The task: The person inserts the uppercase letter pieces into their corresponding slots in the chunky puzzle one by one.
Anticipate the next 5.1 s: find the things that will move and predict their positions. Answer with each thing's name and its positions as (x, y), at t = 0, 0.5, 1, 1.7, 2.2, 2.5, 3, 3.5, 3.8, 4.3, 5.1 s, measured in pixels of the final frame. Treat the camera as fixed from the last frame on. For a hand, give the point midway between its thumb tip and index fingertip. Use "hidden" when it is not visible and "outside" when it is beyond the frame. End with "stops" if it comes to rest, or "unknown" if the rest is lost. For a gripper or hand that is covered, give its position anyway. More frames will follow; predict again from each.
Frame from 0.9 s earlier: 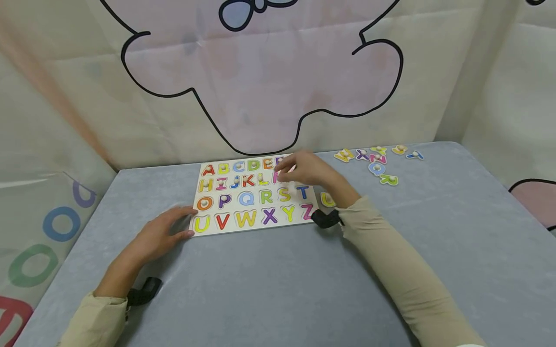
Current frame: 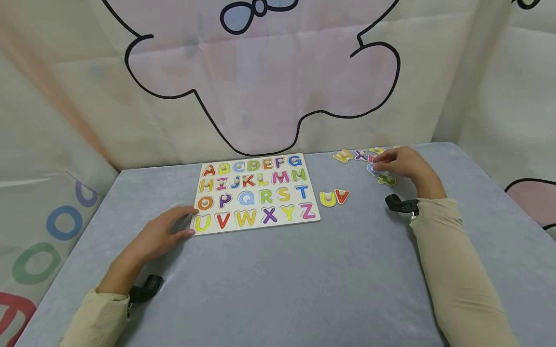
light blue letter Q piece: (372, 169) (371, 169) (355, 169) (343, 176) (342, 176) (332, 175) (294, 180) (255, 194) (245, 198) stops
right hand: (379, 165) (379, 168) (360, 168) (346, 174) (346, 177) (338, 175) (297, 179) (258, 194) (247, 199) (248, 199) (337, 171)

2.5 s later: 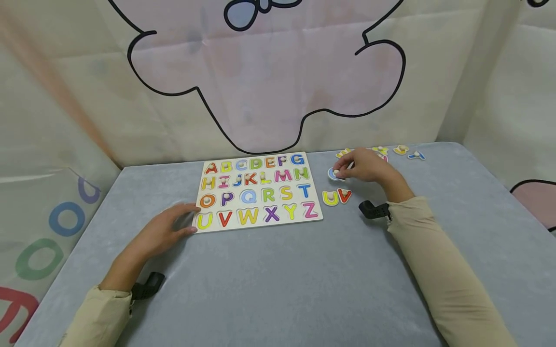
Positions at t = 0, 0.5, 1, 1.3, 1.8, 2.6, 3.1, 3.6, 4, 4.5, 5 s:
light blue letter Q piece: (335, 174) (297, 178) (257, 192) (247, 196) stops
green letter R piece: (391, 179) (391, 179) (391, 179) (391, 179) (391, 179) (390, 179) (390, 179) (388, 179) (378, 178) (371, 178) (367, 179)
right hand: (341, 174) (300, 178) (260, 193) (249, 198) (250, 198) (341, 170) (397, 174) (396, 178) (385, 177) (378, 177) (372, 177)

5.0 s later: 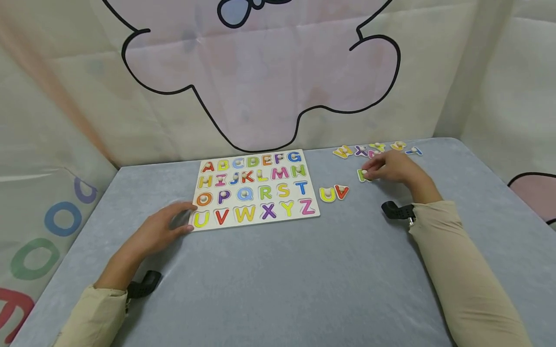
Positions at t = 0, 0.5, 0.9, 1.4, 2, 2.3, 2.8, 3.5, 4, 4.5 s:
green letter R piece: (364, 175) (362, 175) (355, 173) (328, 170) (281, 179) (270, 186) (263, 192) stops
right hand: (369, 174) (367, 174) (359, 172) (333, 168) (285, 179) (273, 187) (267, 193) (268, 190) (325, 147) (396, 133)

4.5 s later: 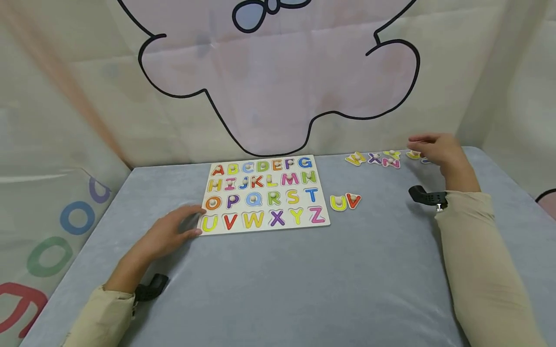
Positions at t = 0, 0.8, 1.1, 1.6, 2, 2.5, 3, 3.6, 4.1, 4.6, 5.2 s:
yellow letter S piece: (414, 155) (411, 154) (401, 148) (358, 157) (336, 177) (334, 183) (333, 183) (330, 181) (305, 189) (291, 196) (292, 196)
right hand: (412, 141) (423, 151) (409, 147) (364, 157) (342, 176) (340, 183) (339, 184) (335, 182) (311, 191) (298, 200) (305, 187)

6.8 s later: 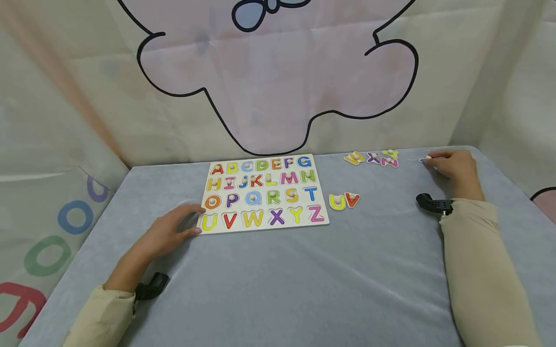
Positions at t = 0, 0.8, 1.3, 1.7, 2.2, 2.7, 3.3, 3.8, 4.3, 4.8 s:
blue letter T piece: (427, 159) (413, 154) (373, 153) (350, 163) (344, 176) (342, 176) (340, 176) (322, 180) (311, 192) (310, 193)
right hand: (430, 158) (421, 151) (381, 150) (356, 165) (351, 176) (349, 177) (346, 177) (328, 182) (316, 195) (324, 188)

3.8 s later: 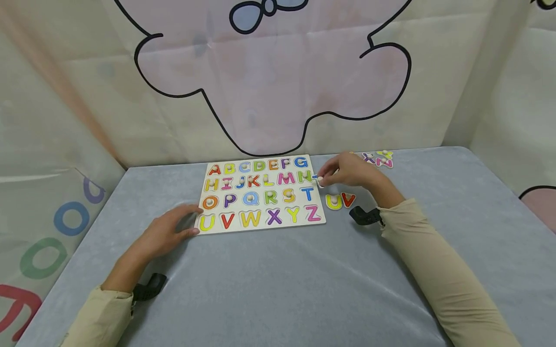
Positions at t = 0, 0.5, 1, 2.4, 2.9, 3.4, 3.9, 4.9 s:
blue letter T piece: (319, 180) (307, 192) stops
yellow letter U piece: (334, 201) (334, 201) (334, 201) (327, 199) (327, 194) (279, 206) (232, 217) (206, 220)
right hand: (324, 182) (313, 195) (320, 188) (334, 200) (332, 195) (281, 206) (234, 217) (211, 222)

